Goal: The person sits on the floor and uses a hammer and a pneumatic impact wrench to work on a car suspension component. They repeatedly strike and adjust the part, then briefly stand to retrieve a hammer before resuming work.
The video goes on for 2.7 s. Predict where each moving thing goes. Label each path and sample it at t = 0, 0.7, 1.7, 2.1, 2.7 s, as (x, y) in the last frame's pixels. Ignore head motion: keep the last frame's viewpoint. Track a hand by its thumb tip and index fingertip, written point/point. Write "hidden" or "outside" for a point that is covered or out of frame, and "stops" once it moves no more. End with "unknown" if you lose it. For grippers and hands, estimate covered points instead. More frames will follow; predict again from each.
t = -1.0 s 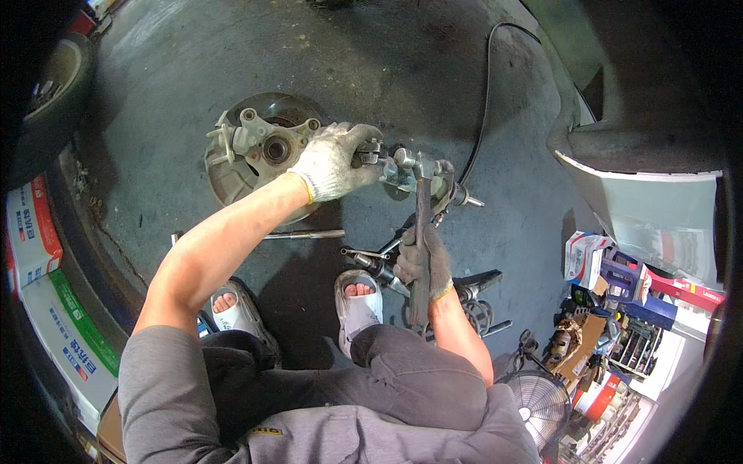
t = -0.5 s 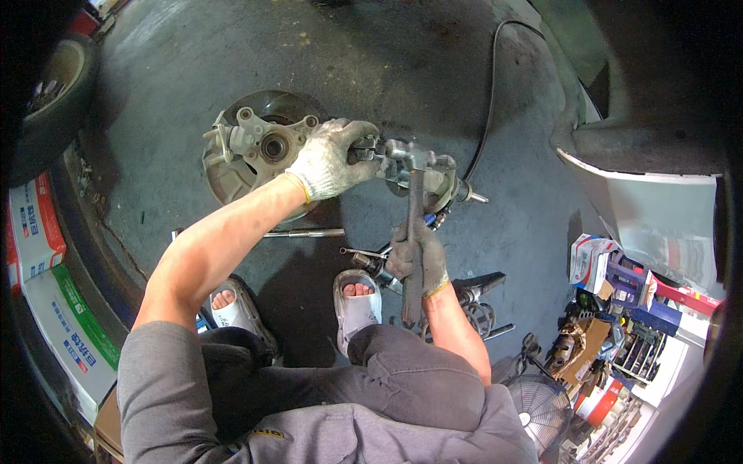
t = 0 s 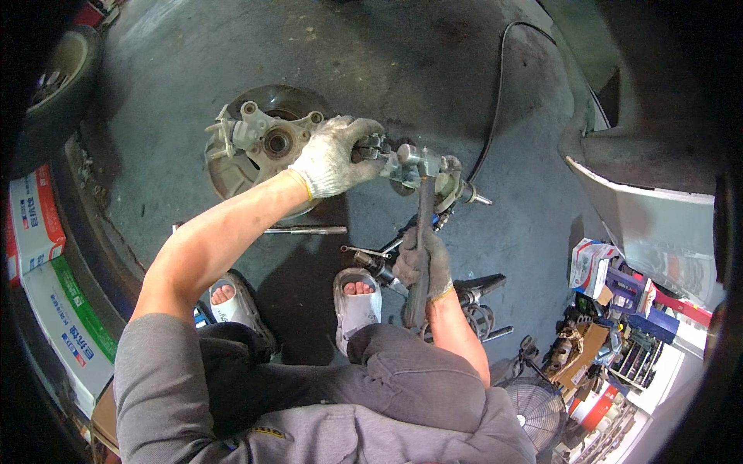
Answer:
ball-peen hammer with dark handle: (425, 223) (420, 221) (420, 223) (423, 223) (480, 242)
right hand: (426, 226)/(405, 240) (423, 228)/(402, 244) (421, 231)/(403, 245) (423, 232)/(406, 245) (472, 250)/(457, 257)

